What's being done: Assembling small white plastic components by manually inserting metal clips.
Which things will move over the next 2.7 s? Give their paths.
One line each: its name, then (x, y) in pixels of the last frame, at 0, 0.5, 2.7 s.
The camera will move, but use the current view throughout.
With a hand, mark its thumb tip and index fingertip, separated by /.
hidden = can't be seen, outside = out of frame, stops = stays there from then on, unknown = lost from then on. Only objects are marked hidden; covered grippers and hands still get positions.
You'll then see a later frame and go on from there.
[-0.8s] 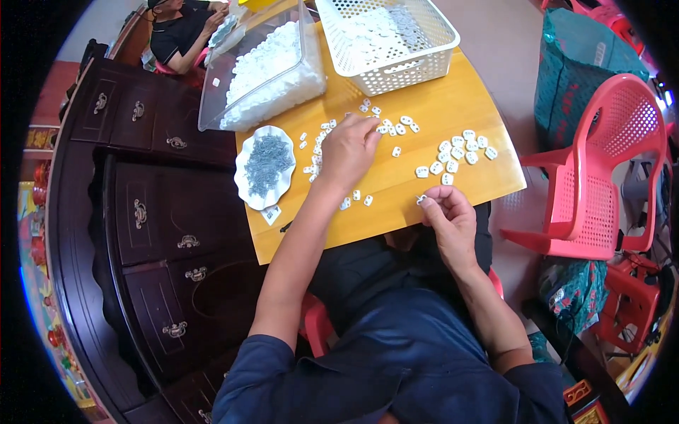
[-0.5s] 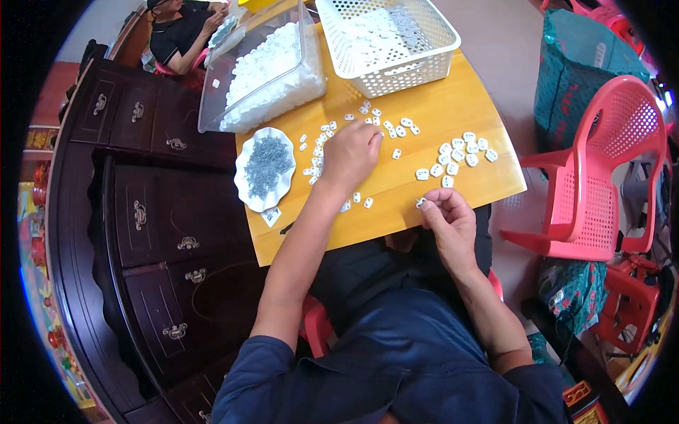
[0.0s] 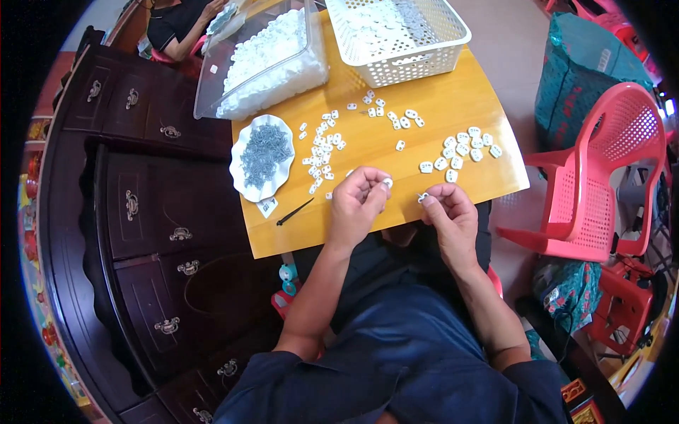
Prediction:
small white plastic piece with metal clip: (422, 197) (428, 196) (414, 209)
small white oval plastic piece: (387, 182) (407, 208) (402, 205)
left hand: (384, 184)/(388, 180) (407, 214)/(410, 203) (401, 215)/(401, 196)
right hand: (428, 198)/(429, 194) (432, 198)/(433, 192) (418, 208)/(419, 203)

